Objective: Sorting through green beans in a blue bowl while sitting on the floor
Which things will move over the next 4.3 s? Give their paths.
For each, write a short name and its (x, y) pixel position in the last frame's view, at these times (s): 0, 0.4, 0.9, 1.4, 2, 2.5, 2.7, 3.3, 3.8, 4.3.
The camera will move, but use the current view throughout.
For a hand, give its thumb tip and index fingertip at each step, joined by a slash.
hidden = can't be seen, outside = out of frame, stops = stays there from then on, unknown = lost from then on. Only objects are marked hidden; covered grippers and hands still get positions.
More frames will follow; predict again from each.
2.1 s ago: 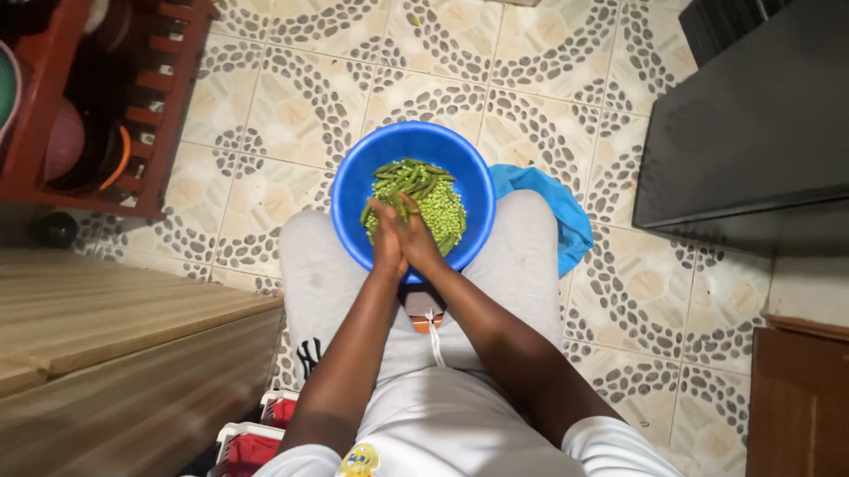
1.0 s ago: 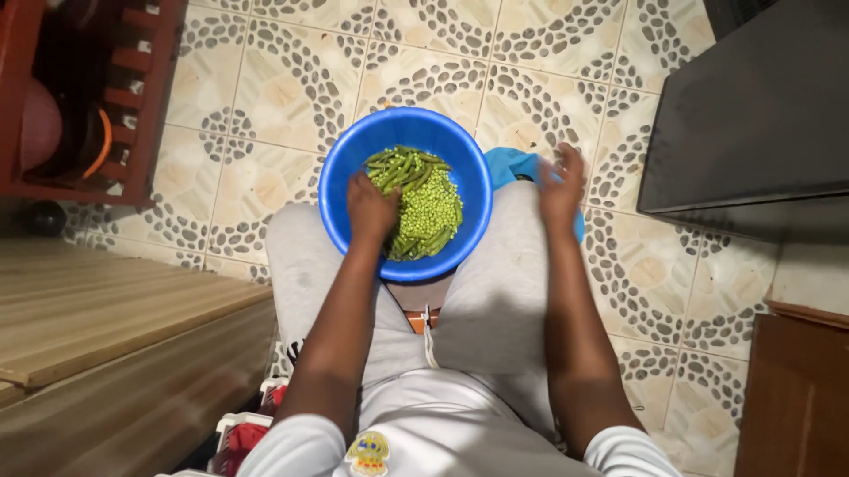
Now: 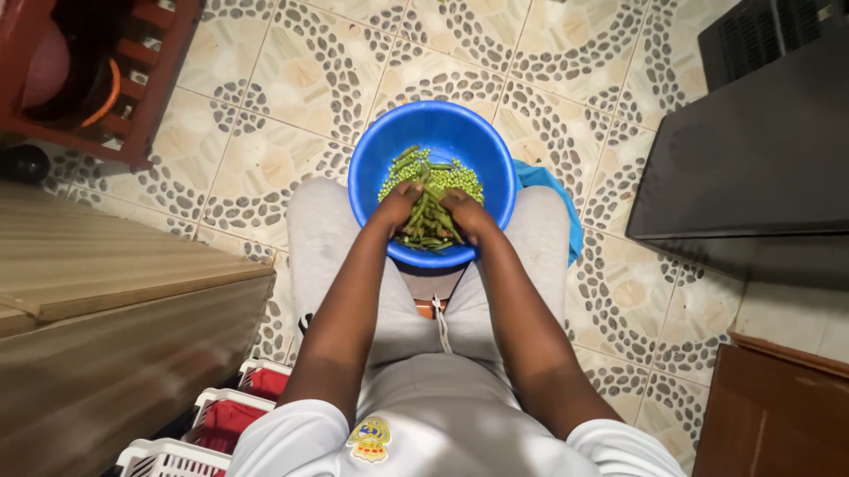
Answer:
bunch of green pea pods: (430, 216) (435, 226) (433, 236) stops
green pea pod: hidden hidden hidden hidden hidden hidden hidden hidden (441, 177) (440, 199)
left hand: (423, 183)/(422, 184) (426, 189)/(426, 178) (425, 184)/(423, 179) (436, 193)/(434, 189) (432, 199)/(429, 194) (438, 190)/(429, 179) (418, 184)/(417, 176) (419, 184)/(413, 169) (433, 177)/(442, 175) (441, 196)/(439, 209)
right hand: (439, 197)/(440, 192) (448, 194)/(453, 185) (431, 197)/(432, 188) (433, 203)/(438, 205) (440, 203)/(437, 200) (436, 193)/(441, 194) (432, 196)/(435, 193) (457, 172)/(455, 161) (441, 175)/(451, 166) (446, 187)/(448, 185)

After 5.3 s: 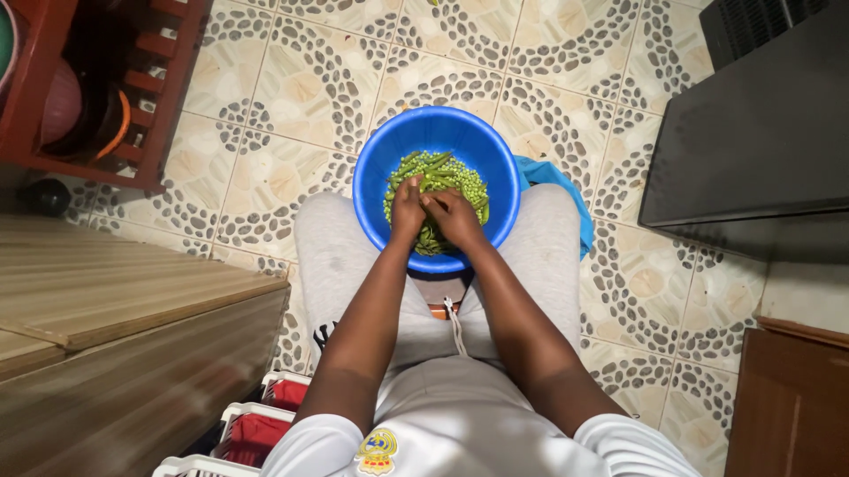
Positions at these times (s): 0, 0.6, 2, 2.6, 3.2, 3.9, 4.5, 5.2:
left hand: (413, 177)/(421, 175) (420, 178)/(417, 184) (442, 195)/(437, 187) (443, 199)/(438, 199) (439, 195)/(431, 194) (426, 189)/(426, 197) (425, 188)/(427, 187) (427, 185)/(431, 188)
right hand: (422, 200)/(421, 194) (461, 174)/(460, 162) (434, 210)/(440, 209) (431, 215)/(439, 218) (444, 200)/(439, 206) (435, 202)/(432, 198) (434, 200)/(437, 188) (437, 195)/(438, 211)

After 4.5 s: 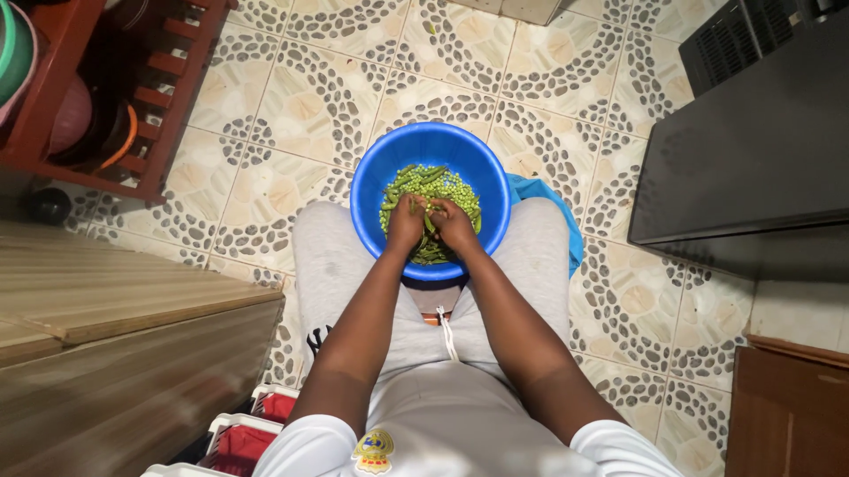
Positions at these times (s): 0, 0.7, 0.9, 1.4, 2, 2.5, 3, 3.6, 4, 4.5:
left hand: (420, 200)/(422, 199) (421, 197)/(425, 200) (409, 190)/(415, 200) (435, 196)/(434, 199) (440, 206)/(442, 209) (427, 208)/(436, 220) (414, 199)/(420, 204) (420, 191)/(417, 192) (428, 196)/(423, 200) (404, 187)/(403, 194)
right hand: (428, 211)/(431, 200) (431, 207)/(432, 222) (464, 200)/(459, 190) (434, 202)/(443, 196) (435, 196)/(442, 195) (434, 199)/(439, 206) (429, 209)/(432, 200) (432, 209)/(432, 211) (424, 207)/(431, 190) (450, 196)/(450, 191)

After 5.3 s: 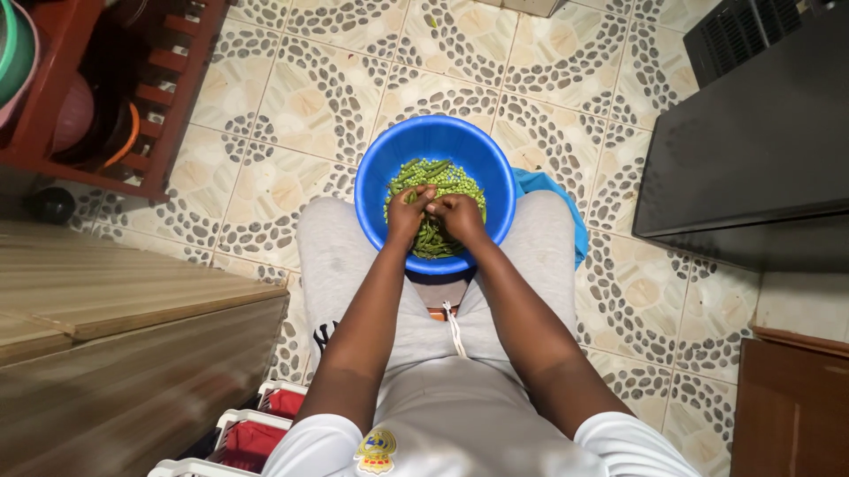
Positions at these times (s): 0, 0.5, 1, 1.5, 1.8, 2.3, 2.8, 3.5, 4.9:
left hand: (438, 190)/(434, 187) (433, 190)/(434, 186) (435, 196)/(434, 185) (422, 185)/(415, 182) (425, 184)/(422, 178) (396, 179)/(403, 191) (442, 199)/(437, 199) (440, 201)/(440, 196) (433, 202)/(433, 200)
right hand: (428, 206)/(428, 206) (428, 204)/(426, 205) (447, 189)/(446, 196) (435, 206)/(436, 191) (441, 186)/(440, 186) (443, 193)/(444, 188) (435, 217)/(441, 212) (445, 198)/(448, 195) (441, 196)/(446, 196)

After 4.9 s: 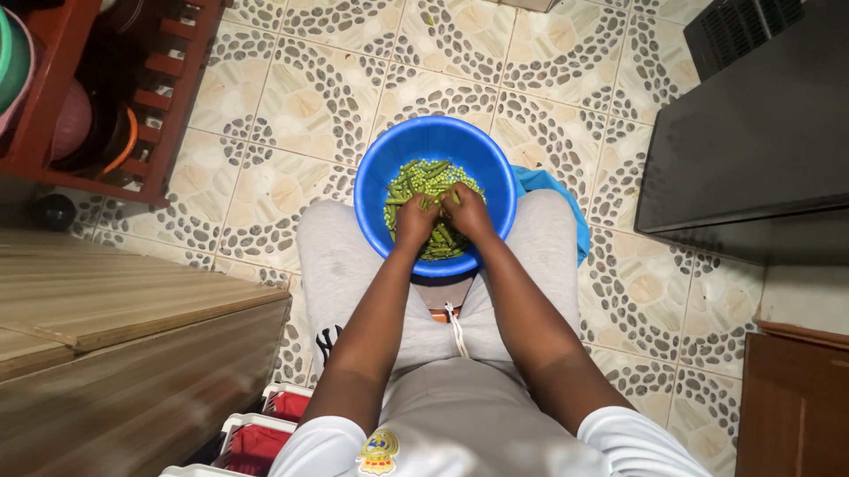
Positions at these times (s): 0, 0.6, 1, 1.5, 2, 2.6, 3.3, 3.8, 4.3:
left hand: (434, 201)/(434, 199) (435, 193)/(434, 193) (434, 195)/(429, 190) (420, 186)/(415, 185) (439, 192)/(430, 191) (431, 188)/(427, 183) (432, 187)/(425, 184) (432, 194)/(434, 194) (420, 185)/(418, 182)
right hand: (442, 196)/(447, 196) (443, 191)/(440, 183) (436, 206)/(444, 196) (435, 220)/(439, 205) (434, 202)/(439, 191) (435, 202)/(436, 205) (429, 199)/(435, 202) (426, 193)/(434, 197) (440, 196)/(437, 188)

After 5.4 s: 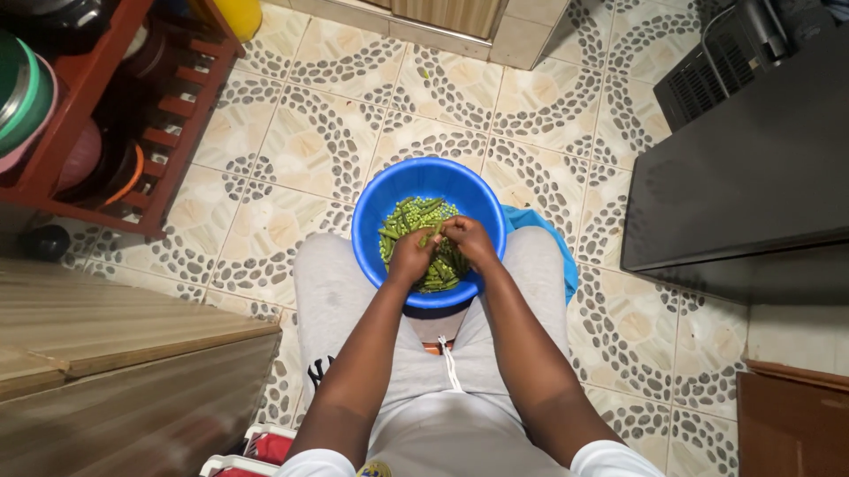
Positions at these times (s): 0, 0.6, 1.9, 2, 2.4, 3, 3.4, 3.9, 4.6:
left hand: (440, 234)/(439, 231) (438, 236)/(437, 232) (427, 240)/(428, 240) (426, 238)/(427, 238) (424, 231)/(420, 229) (412, 226)/(404, 222) (399, 223)/(396, 220) (437, 241)/(434, 245) (435, 237)/(417, 234)
right hand: (442, 229)/(440, 221) (445, 233)/(441, 226) (434, 230)/(430, 240) (439, 228)/(431, 237) (430, 235)/(423, 236) (433, 252)/(428, 246) (447, 250)/(442, 250) (442, 231)/(443, 228) (433, 232)/(438, 230)

